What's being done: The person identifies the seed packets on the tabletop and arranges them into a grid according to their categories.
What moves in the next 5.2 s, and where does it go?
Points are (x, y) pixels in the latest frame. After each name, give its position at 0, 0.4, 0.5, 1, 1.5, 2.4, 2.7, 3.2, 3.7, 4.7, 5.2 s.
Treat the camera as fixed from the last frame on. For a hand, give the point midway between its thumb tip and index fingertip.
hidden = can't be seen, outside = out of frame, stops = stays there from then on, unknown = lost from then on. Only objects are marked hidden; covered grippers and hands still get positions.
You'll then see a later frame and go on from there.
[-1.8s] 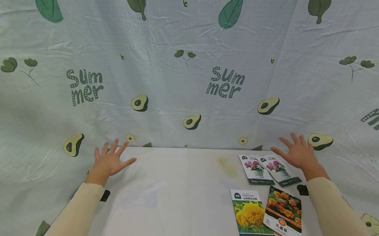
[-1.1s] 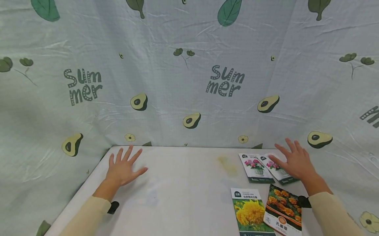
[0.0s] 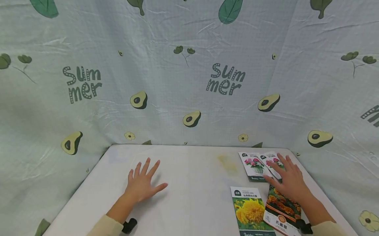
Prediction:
left hand: (160, 172) (172, 179) (175, 181) (194, 191) (215, 201) (239, 212) (246, 213) (258, 215) (261, 216) (265, 218) (264, 218)
right hand: (264, 170) (262, 177) (261, 179) (261, 187) (263, 192) (267, 199) stops

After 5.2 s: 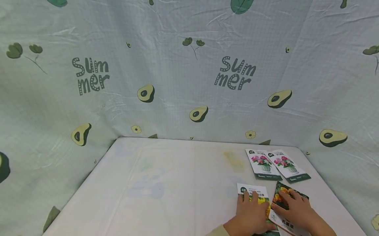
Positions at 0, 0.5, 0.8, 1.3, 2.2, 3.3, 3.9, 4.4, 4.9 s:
yellow flower seed packet: (256, 209) (255, 208) (253, 208) (251, 208) (245, 207) (232, 205) (227, 204) (223, 205) (218, 204)
left hand: (270, 217) (269, 216) (267, 217) (265, 218) (259, 216) (246, 212) (241, 211) (236, 211) (230, 209)

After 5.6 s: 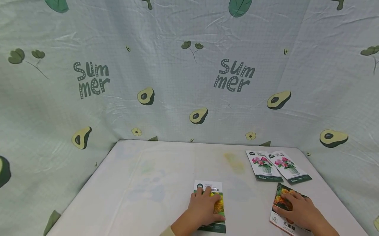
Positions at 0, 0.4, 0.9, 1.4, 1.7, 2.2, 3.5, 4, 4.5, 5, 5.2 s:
yellow flower seed packet: (209, 205) (203, 205) (196, 205) (192, 205) (191, 206) (187, 205) stops
orange marigold seed packet: (291, 210) (291, 210) (291, 210) (291, 210) (291, 210) (291, 210) (289, 210) (286, 209) (282, 209) (277, 209) (275, 209)
left hand: (221, 209) (217, 209) (209, 209) (205, 209) (204, 210) (200, 210) stops
right hand: (275, 204) (275, 204) (276, 204) (275, 204) (276, 204) (275, 204) (273, 202) (270, 203) (266, 203) (259, 203) (258, 203)

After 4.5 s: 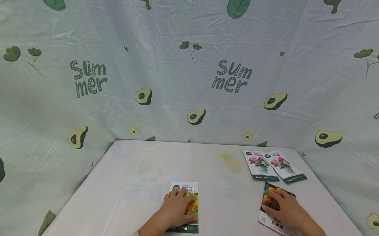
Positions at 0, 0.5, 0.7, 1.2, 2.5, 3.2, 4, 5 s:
orange marigold seed packet: (279, 208) (274, 208) (272, 208) (268, 208) (259, 207) (254, 207) (249, 207) (241, 205)
right hand: (263, 202) (256, 202) (255, 202) (250, 202) (242, 202) (237, 202) (232, 202) (225, 202)

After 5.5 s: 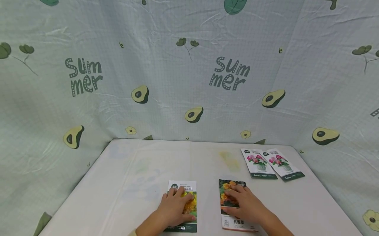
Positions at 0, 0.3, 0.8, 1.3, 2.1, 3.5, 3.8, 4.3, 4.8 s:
orange marigold seed packet: (236, 204) (235, 204) (232, 205) (230, 205) (227, 206) (224, 206) stops
right hand: (221, 200) (219, 201) (217, 202) (215, 203) (212, 204) (209, 204) stops

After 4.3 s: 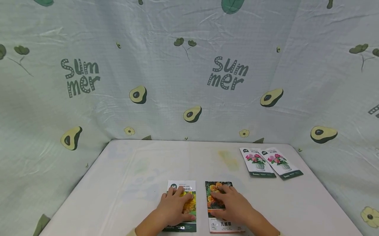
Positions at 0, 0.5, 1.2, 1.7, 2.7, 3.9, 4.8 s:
right hand: (207, 204) (207, 204) (207, 204) (208, 201) (218, 194) (234, 172) (241, 161)

